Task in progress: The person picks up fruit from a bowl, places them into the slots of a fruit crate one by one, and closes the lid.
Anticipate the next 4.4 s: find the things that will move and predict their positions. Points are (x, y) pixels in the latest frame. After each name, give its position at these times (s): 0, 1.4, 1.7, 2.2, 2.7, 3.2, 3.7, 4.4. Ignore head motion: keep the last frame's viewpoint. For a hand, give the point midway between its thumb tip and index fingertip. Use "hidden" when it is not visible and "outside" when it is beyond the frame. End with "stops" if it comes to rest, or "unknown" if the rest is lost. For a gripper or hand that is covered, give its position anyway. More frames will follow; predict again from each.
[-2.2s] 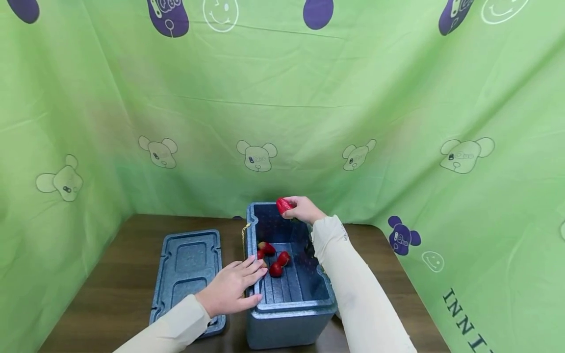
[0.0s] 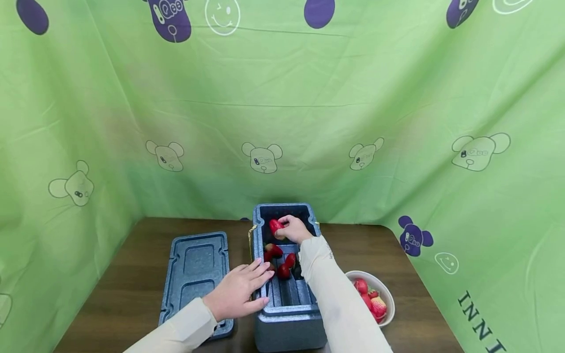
red strawberry: (276, 227) (279, 262) stops
red strawberry with long stem: (366, 301) (366, 301) (366, 301) (366, 301) (366, 301) (366, 301) (366, 301) (353, 301)
right hand: (293, 229) (331, 216) (345, 218) (376, 233) (390, 257) (382, 284) (377, 295) (369, 298)

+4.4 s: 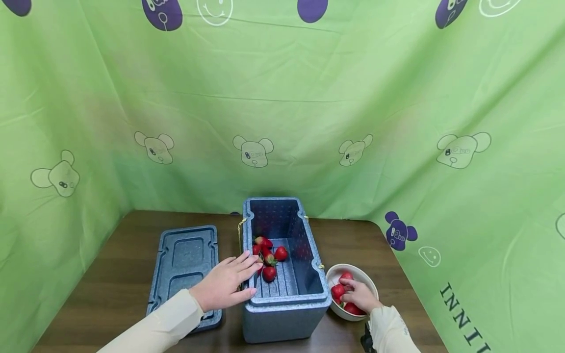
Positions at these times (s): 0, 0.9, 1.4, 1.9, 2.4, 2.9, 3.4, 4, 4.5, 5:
red strawberry with long stem: (339, 292) (336, 285) (344, 280) (349, 265) (345, 242) (331, 225) (313, 214) (293, 209) (283, 205) (274, 214)
right hand: (355, 290) (346, 289) (355, 282) (361, 268) (357, 243) (343, 226) (326, 215) (306, 210) (296, 207) (288, 215)

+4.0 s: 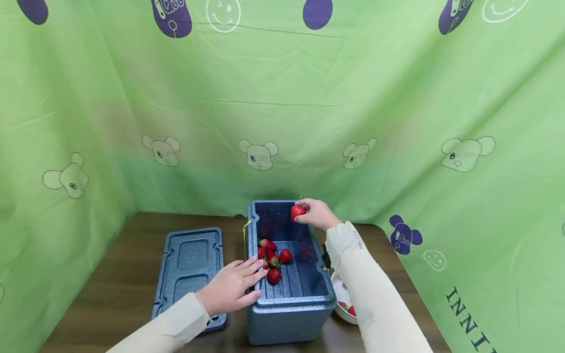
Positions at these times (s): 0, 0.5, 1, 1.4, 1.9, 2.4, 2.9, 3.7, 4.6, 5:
red strawberry with long stem: (298, 211) (288, 207) (280, 216) (276, 222) (274, 227) (275, 229) (274, 229) (285, 264) stops
right hand: (310, 213) (300, 209) (292, 217) (288, 223) (287, 228) (287, 230) (286, 229) (320, 207) (385, 239) (385, 254)

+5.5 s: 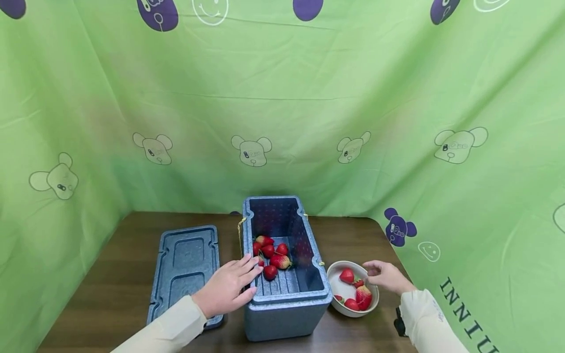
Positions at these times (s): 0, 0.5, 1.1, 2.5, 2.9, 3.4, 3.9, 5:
large red and yellow strawberry: (364, 296) (364, 296) (362, 296) (350, 286) (352, 283) (350, 271) (347, 253) (328, 215)
right hand: (381, 274) (380, 289) (375, 292) (361, 289) (362, 287) (362, 272) (360, 253) (339, 210)

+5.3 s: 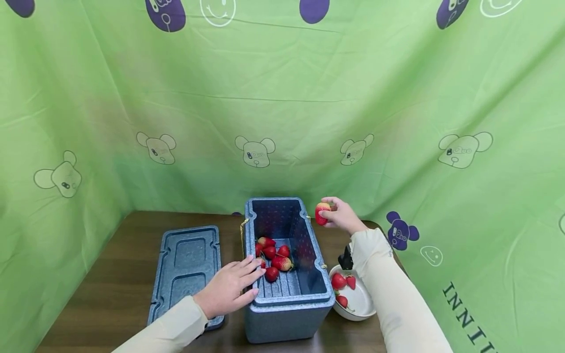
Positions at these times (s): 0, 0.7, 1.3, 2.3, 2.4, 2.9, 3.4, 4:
large red and yellow strawberry: (323, 213) (303, 206) (288, 206) (275, 216) (276, 218) (276, 226) (275, 227) (263, 245)
right hand: (335, 207) (315, 201) (300, 200) (289, 212) (289, 214) (289, 222) (289, 223) (292, 216)

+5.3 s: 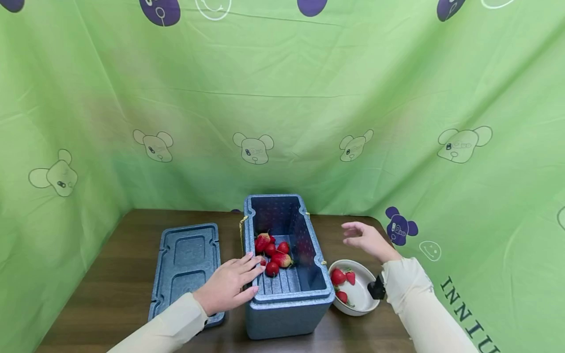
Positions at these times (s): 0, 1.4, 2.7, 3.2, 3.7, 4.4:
red strawberry with green leaves: (342, 296) (342, 296) (340, 289) (341, 289) (342, 289) (343, 264)
right hand: (358, 235) (358, 287) (350, 287) unknown

